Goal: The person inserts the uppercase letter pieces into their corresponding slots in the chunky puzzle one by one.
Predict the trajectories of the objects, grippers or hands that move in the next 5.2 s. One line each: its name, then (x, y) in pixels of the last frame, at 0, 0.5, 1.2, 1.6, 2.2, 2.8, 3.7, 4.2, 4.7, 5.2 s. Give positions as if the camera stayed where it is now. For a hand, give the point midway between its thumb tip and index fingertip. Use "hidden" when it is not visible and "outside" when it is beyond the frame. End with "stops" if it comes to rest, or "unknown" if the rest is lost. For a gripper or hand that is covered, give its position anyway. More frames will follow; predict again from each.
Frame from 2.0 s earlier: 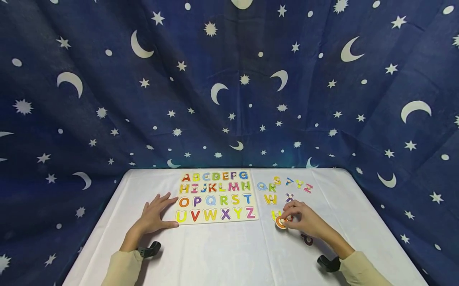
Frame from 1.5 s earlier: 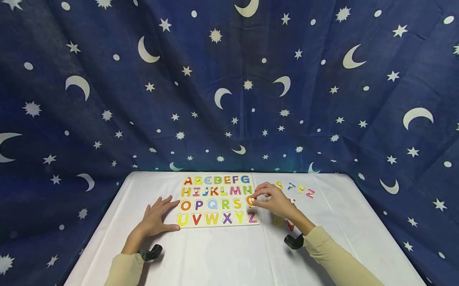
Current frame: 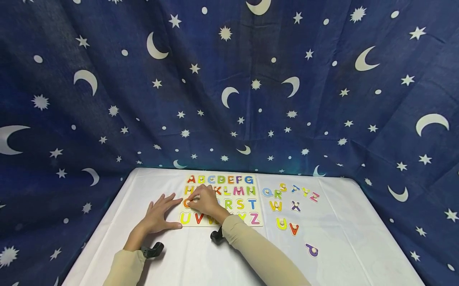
purple letter P piece: (312, 250) (312, 250) (312, 250) (312, 250) (312, 250) (312, 250) (311, 247) (310, 246) (294, 226) (268, 211)
right hand: (187, 204) (187, 204) (189, 202) (206, 196) (250, 198) (298, 223) (316, 251) (315, 249) (297, 226) (270, 211)

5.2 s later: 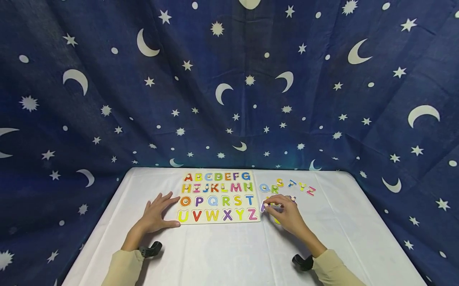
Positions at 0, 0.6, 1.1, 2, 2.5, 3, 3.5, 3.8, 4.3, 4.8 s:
purple letter P piece: (265, 207) (233, 198) (207, 199) (198, 202) stops
right hand: (266, 207) (234, 198) (208, 198) (199, 201) (199, 202) (199, 201) (214, 189) (232, 181) (257, 182) (265, 188)

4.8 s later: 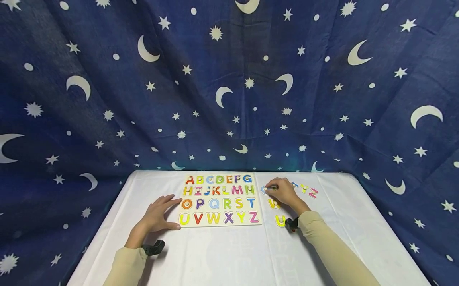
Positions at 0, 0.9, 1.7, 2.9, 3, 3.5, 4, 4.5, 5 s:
light blue letter Q piece: (267, 190) (266, 189) (262, 186) (216, 201) stops
right hand: (267, 190) (267, 190) (264, 185) (217, 199) (216, 201) (214, 204) (214, 204) (215, 199) (235, 188)

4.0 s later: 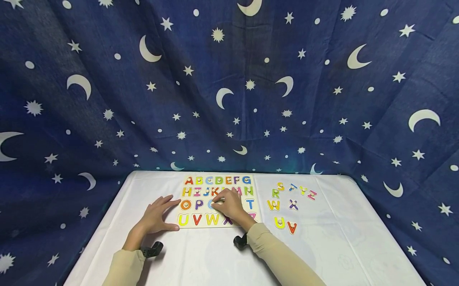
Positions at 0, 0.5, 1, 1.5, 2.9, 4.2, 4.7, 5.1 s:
green letter R piece: hidden hidden hidden hidden (275, 191) (232, 195) (226, 203) (225, 204)
right hand: (213, 205) (214, 200) (234, 189) (266, 187) (278, 191) (233, 195) (226, 203) (226, 204)

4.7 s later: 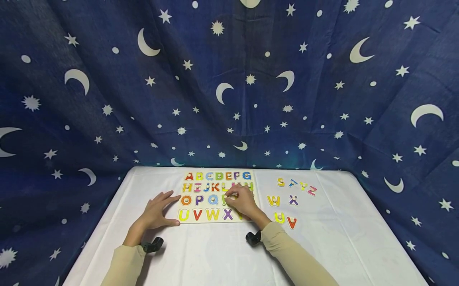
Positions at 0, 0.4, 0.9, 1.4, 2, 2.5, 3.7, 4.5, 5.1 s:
yellow letter S piece: (280, 182) (280, 182) (280, 182) (280, 182) (280, 182) (280, 182) (281, 182) (261, 185) (243, 195)
right hand: (226, 199) (227, 200) (227, 199) (229, 193) (264, 180) (282, 183) (284, 182) (264, 185) (245, 196)

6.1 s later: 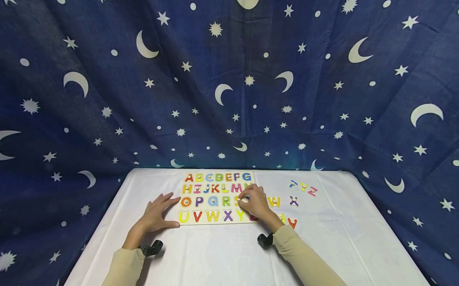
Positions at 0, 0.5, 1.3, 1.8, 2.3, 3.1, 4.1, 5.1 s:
blue letter T piece: (293, 184) (293, 184) (293, 184) (293, 184) (293, 184) (293, 183) (277, 181) (250, 199)
right hand: (240, 203) (240, 203) (256, 185) (281, 178) (295, 184) (296, 185) (279, 182) (252, 200)

